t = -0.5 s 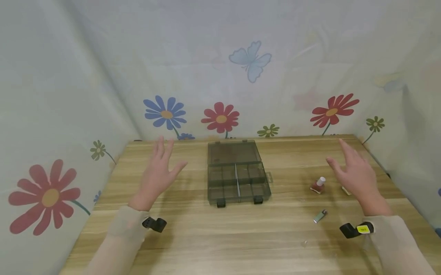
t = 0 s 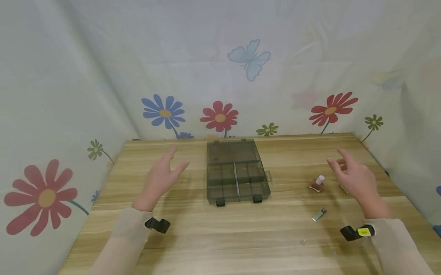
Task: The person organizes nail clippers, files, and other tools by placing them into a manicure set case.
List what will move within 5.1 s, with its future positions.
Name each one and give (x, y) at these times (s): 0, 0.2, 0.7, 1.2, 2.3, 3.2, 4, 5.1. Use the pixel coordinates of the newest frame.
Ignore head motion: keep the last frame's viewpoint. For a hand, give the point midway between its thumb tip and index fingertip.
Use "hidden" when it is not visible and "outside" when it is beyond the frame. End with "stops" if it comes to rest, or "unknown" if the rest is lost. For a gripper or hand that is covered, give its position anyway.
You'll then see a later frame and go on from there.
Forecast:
red nail polish bottle: (317, 184) (317, 184) (317, 184) (317, 184) (317, 184) (316, 183) (315, 178) (298, 167)
left hand: (179, 153) (181, 154) (187, 157) (190, 161) (201, 173) (205, 177) stops
right hand: (326, 154) (327, 156) (325, 167) (321, 175) (312, 185) (310, 185) (307, 179) (293, 170)

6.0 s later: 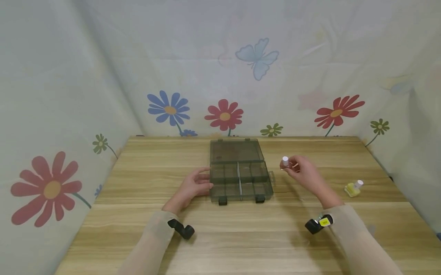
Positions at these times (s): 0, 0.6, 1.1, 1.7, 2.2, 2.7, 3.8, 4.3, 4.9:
red nail polish bottle: (286, 163) (275, 161) (267, 163) (262, 166) (259, 171) (253, 176) stops
right hand: (280, 166) (270, 165) (263, 165) (258, 168) (256, 171) (253, 174) (266, 169) (274, 169) (286, 170)

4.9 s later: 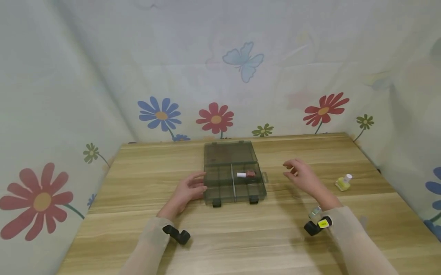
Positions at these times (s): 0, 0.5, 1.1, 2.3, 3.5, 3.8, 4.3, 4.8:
right hand: (278, 169) (287, 168) (304, 171) (334, 182) (339, 181) (337, 182) (335, 182) (334, 180)

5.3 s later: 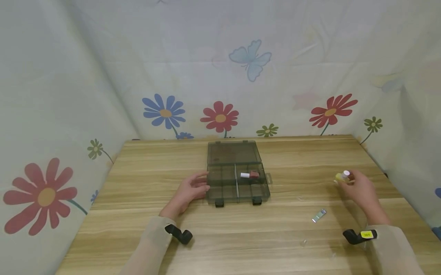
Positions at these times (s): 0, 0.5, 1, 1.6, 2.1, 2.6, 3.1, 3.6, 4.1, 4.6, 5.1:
yellow nail polish bottle: (342, 177) (335, 172) (323, 167) (306, 164) (297, 162) (289, 161) (281, 161) (270, 162) (262, 162) (257, 164) (250, 168)
right hand: (334, 177) (327, 173) (315, 168) (299, 165) (292, 163) (284, 162) (275, 162) (264, 163) (257, 162) stops

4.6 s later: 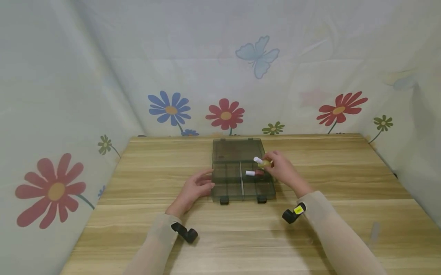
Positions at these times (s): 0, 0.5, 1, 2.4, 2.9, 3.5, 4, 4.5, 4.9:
right hand: (258, 164) (259, 163) (265, 162) (288, 172) (301, 179) (316, 188) (322, 199) (320, 209) (318, 210)

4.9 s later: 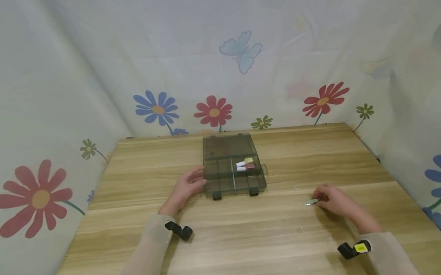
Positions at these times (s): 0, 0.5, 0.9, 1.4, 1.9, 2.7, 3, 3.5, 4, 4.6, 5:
nail clipper: (311, 202) (309, 199) (308, 197) (306, 192) (301, 183) (291, 174) (286, 171) (278, 167) (269, 163) (258, 160) (251, 159)
right hand: (308, 200) (306, 200) (305, 198) (304, 192) (300, 183) (290, 175) (285, 172) (278, 168) (268, 165) (257, 162) (250, 161)

